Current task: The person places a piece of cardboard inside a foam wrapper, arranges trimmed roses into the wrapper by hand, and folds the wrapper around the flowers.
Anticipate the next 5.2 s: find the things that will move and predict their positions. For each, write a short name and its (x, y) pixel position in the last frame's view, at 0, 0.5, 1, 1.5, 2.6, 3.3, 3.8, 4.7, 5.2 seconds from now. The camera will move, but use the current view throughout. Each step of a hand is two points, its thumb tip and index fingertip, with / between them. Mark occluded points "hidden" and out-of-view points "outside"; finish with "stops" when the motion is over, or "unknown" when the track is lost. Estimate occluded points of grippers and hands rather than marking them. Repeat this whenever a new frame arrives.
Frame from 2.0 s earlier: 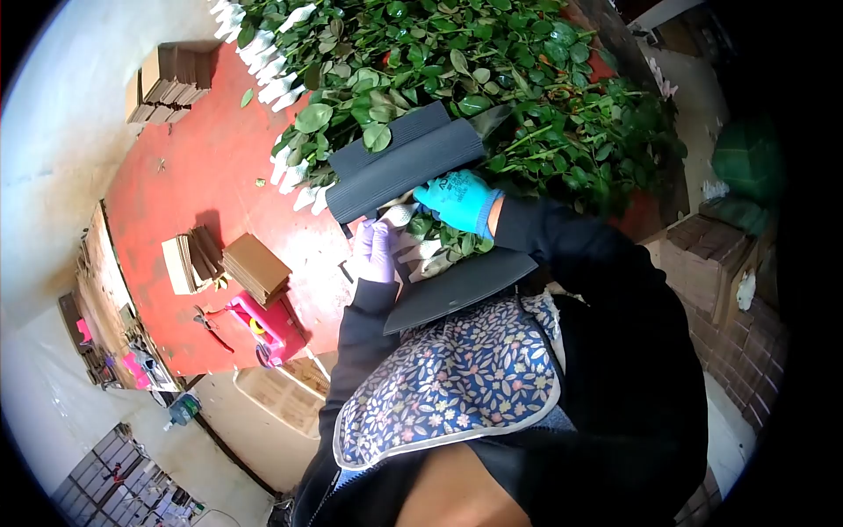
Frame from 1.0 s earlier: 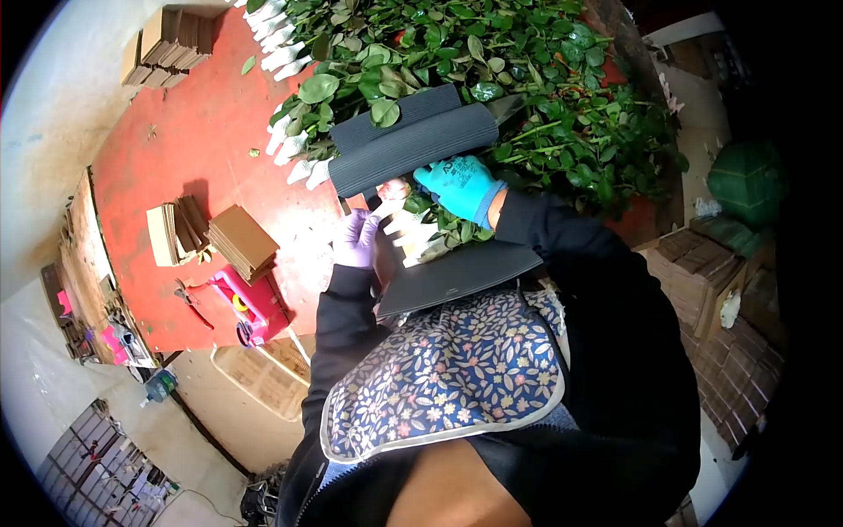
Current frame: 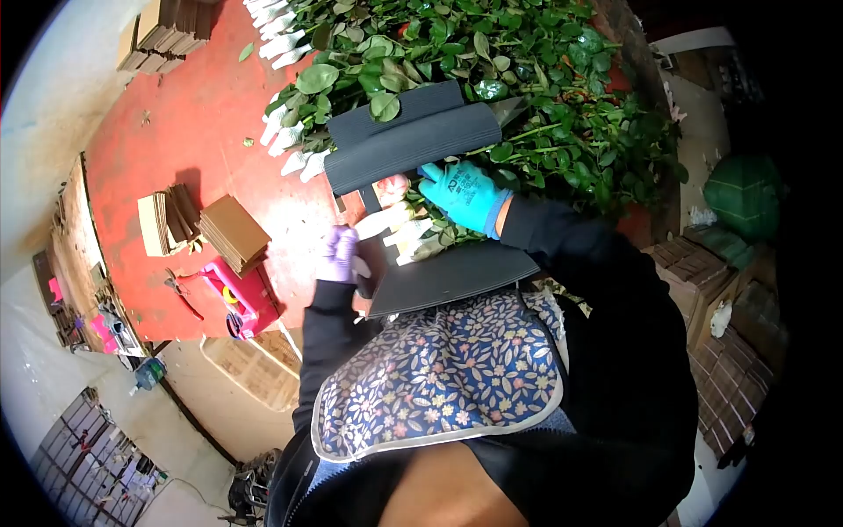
bunch of pale pink roses: (445, 219) (444, 214) (445, 207) (428, 214) (440, 198) (444, 193) (441, 207) stops
white mesh bud sleeve: (418, 250) (418, 250) (418, 250) (418, 250) (398, 253) hidden hidden hidden hidden
left hand: (351, 232)/(355, 238) (389, 240)/(386, 237) (396, 243)/(390, 244) (321, 369)/(310, 361) (372, 258)/(368, 257) (344, 382)/(332, 383) (388, 269)/(413, 259) (399, 269)/(416, 256) (414, 257)/(409, 228)
right hand: (439, 196)/(433, 185) (450, 212)/(439, 203) (450, 220)/(444, 207) (438, 225)/(423, 208) (441, 242)/(448, 239) (448, 241)/(454, 239) (448, 240)/(454, 237) (440, 225)/(441, 221) (438, 229)/(441, 226)

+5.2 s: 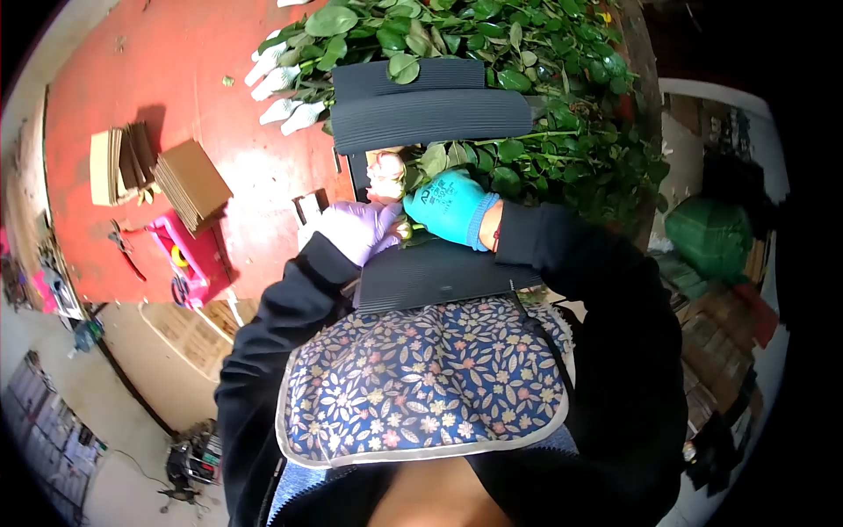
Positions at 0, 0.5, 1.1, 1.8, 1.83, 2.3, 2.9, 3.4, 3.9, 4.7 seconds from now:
left hand: (396, 237)/(395, 205) (400, 230)/(392, 210) (394, 232)/(394, 205) (395, 232)/(396, 207) (395, 232)/(396, 208) (392, 231)/(393, 210) (389, 237)/(391, 191) (381, 232)/(388, 191) (385, 237)/(391, 196) (379, 239)/(380, 173)
right hand: (425, 211)/(428, 208) (417, 191)/(419, 187) (423, 184)/(421, 175) (425, 189)/(413, 164) (424, 191)/(414, 164) (414, 187)/(411, 162) (419, 186)/(414, 167) (405, 185)/(380, 159) (478, 171)/(478, 156) (407, 165)/(405, 145)

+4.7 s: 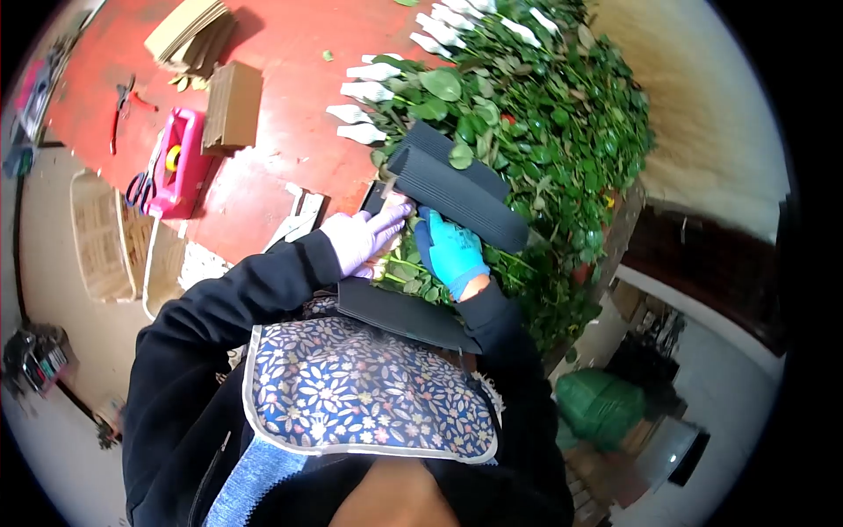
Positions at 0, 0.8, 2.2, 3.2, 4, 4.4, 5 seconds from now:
brown cardboard piece: (241, 104) (241, 104) (241, 104) (248, 98) (396, 234) (390, 236) (386, 234)
left hand: (365, 267)/(402, 219) (371, 269)/(400, 221) (367, 243)/(396, 222) (268, 125)/(244, 87) (380, 243)/(374, 239) (379, 245)/(366, 234) (363, 257)/(361, 233)
right hand: (421, 226)/(427, 210) (429, 256)/(428, 233) (413, 236)/(407, 206) (403, 260)/(404, 224) (414, 264)/(418, 252) (397, 267)/(395, 223) (388, 263)/(383, 217)

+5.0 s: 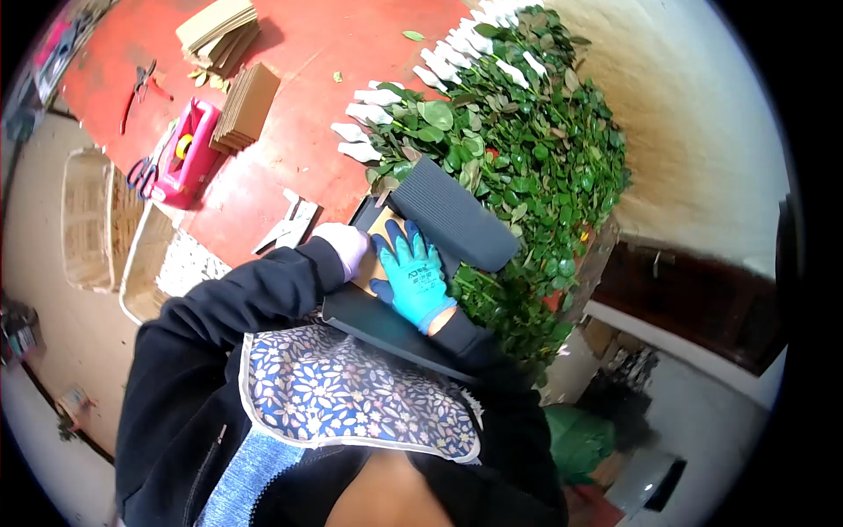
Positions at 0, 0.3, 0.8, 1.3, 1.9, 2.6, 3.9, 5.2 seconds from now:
brown cardboard piece: (379, 253) (383, 251) (394, 255) (391, 257) (388, 256) (414, 256) (390, 277) (394, 282)
leafy rose with white mesh sleeve: hidden hidden hidden hidden hidden hidden (486, 188) (497, 203)
left hand: (356, 273)/(355, 250) (342, 222)/(340, 216) (336, 236)/(344, 225) (361, 264)/(366, 244) (363, 265)/(385, 210) (370, 271)/(394, 207) (364, 294)/(391, 240) (355, 293)/(387, 239)
right hand: (378, 281)/(378, 236) (381, 282)/(382, 239) (385, 283)/(387, 241) (384, 284)/(384, 244) (384, 283)/(385, 243) (396, 298)/(395, 268) (394, 298)/(402, 269) (499, 225)/(505, 206)

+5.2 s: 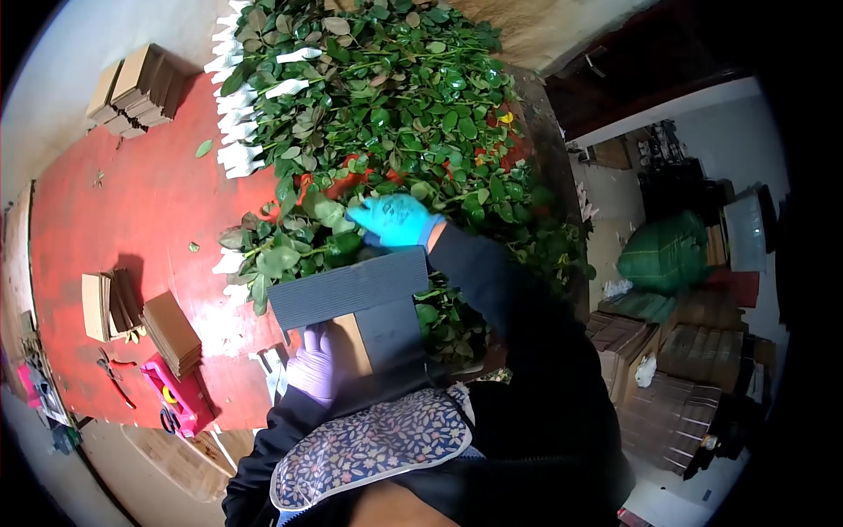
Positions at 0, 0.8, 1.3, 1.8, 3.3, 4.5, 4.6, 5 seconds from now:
leafy rose with white mesh sleeve: (349, 221) (316, 130) (330, 211) stops
bunch of three white-sleeved roses: (375, 72) (375, 72) (375, 72) (370, 70) (482, 122) (334, 20) (355, 6) (336, 162)
right hand: (368, 232)/(356, 216) (362, 135)/(354, 120) (333, 151)/(325, 132) (370, 80)/(355, 67) (481, 110)/(463, 94) (368, 47)/(358, 13) (371, 41)/outside (337, 181)/(328, 164)

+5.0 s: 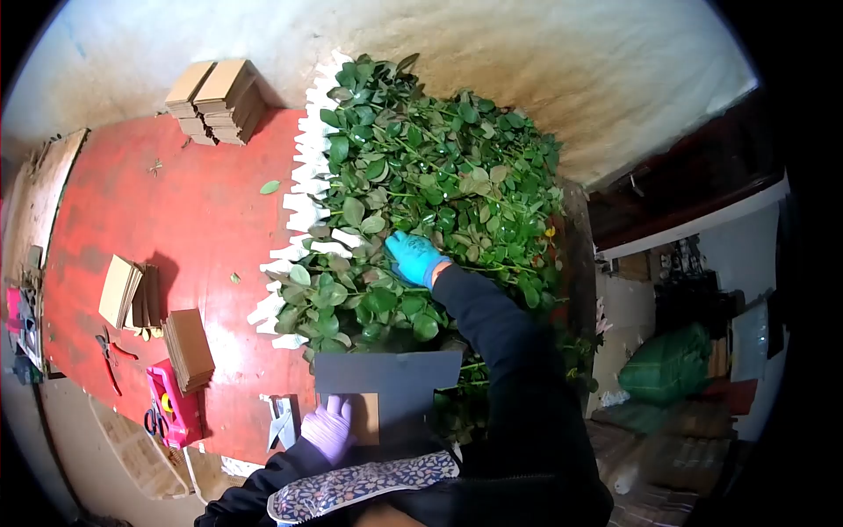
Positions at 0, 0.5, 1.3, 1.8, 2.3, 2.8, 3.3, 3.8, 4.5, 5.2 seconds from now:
small bunch of white-sleeved roses: (398, 138) (398, 138) (389, 155) (546, 86) (426, 95) (408, 189) (440, 210) (381, 182) (487, 130) (441, 120)
right hand: (395, 264)/(391, 245) (371, 102)/(376, 91) (375, 150)/(380, 147) (517, 92)/(514, 83) (438, 112)/(439, 98) (406, 200)/(413, 197) (435, 223)/(449, 217) (379, 184)/(381, 185) (465, 149)/(475, 136) (427, 126)/(427, 119)

